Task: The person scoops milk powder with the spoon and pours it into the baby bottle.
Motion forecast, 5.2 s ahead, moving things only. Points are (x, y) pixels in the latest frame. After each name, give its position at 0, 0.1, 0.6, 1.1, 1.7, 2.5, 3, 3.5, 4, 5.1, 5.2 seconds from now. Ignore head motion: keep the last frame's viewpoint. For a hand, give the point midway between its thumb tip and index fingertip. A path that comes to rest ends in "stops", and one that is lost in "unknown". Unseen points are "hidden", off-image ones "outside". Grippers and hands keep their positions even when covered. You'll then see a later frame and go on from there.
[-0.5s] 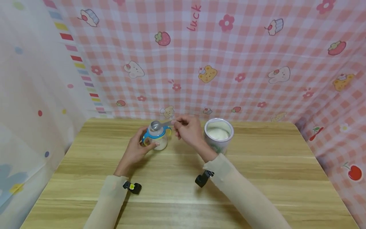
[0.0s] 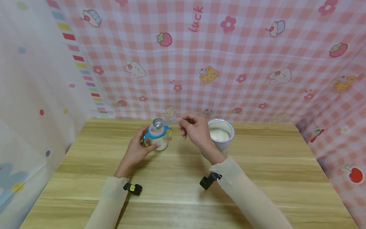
metal measuring spoon: (167, 122) (168, 121) (176, 119) (191, 118) (210, 118) (224, 126) (225, 128) (224, 129) (224, 130) (223, 137) (223, 137)
left hand: (156, 133) (155, 132) (151, 127) (158, 126) (171, 128) (187, 133) (196, 137) (204, 136) (210, 136) stops
right hand: (176, 120) (177, 119) (188, 118) (202, 117) (219, 117) (232, 124) (230, 125) (227, 127) (226, 131) (223, 135) (222, 135)

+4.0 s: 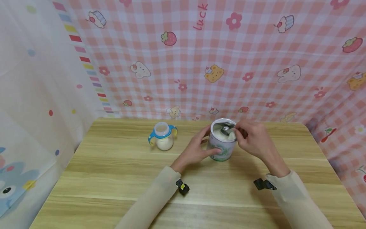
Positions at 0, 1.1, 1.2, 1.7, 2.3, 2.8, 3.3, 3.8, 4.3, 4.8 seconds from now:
metal measuring spoon: (230, 130) (229, 137) (229, 137) (230, 137) (229, 136) (229, 136) (229, 134) (232, 129) (229, 127) (225, 123)
left hand: (215, 136) (216, 136) (216, 136) (216, 136) (216, 136) (216, 136) (215, 136) (216, 137) (212, 134) (206, 131)
right hand: (232, 131) (229, 134) (228, 135) (227, 136) (230, 133) (235, 130) (237, 129) (243, 127) (242, 126) (238, 124)

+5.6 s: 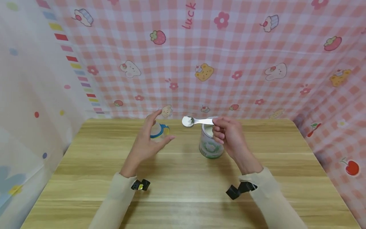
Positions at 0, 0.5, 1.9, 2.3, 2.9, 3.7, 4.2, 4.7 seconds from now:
metal measuring spoon: (198, 122) (188, 120) (162, 122) (161, 124) (160, 125) stops
left hand: (168, 123) (157, 123) (155, 132) stops
right hand: (213, 122) (201, 121) (172, 119) (170, 121) (167, 123) (162, 127) (163, 131) (164, 132)

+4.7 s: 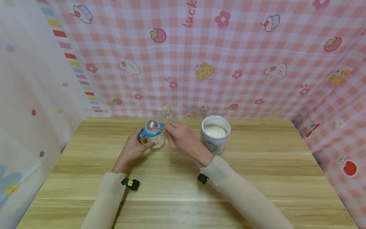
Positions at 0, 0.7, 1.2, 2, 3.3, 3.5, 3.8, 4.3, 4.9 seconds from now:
metal measuring spoon: (158, 127) (160, 125) (161, 123) (175, 117) (216, 117) (220, 120) (222, 122) stops
left hand: (155, 133) (154, 133) (154, 133) (152, 125) (180, 128) (184, 129) (190, 131) (200, 132) (209, 131)
right hand: (164, 131) (167, 125) (171, 123) (186, 117) (227, 117) (230, 119) (230, 120) (225, 121) (222, 123)

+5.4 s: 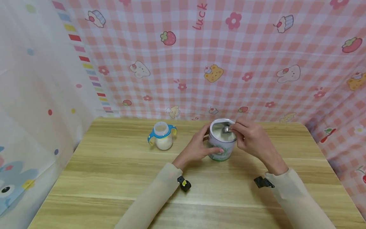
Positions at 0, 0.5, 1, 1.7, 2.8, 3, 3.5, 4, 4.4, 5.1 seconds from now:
metal measuring spoon: (229, 130) (230, 133) (230, 138) (230, 137) (228, 131) (228, 130) (229, 129) (229, 125) (226, 123) (212, 122)
left hand: (217, 134) (217, 134) (217, 134) (217, 134) (217, 135) (217, 134) (216, 134) (211, 132) (203, 129) (183, 124)
right hand: (229, 129) (232, 132) (231, 133) (227, 133) (236, 126) (237, 126) (240, 126) (242, 124) (239, 123) (226, 121)

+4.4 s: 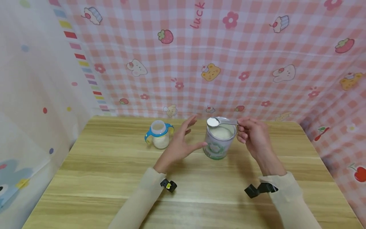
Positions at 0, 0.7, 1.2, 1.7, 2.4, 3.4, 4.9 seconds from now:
metal measuring spoon: (223, 122) (209, 121) (196, 121) (182, 120) (172, 120) (166, 124) (162, 127)
left hand: (200, 128) (180, 123) (164, 121) (157, 124) (160, 129) stops
right hand: (235, 121) (223, 120) (210, 120) (196, 118) (183, 118) (176, 121) (170, 134)

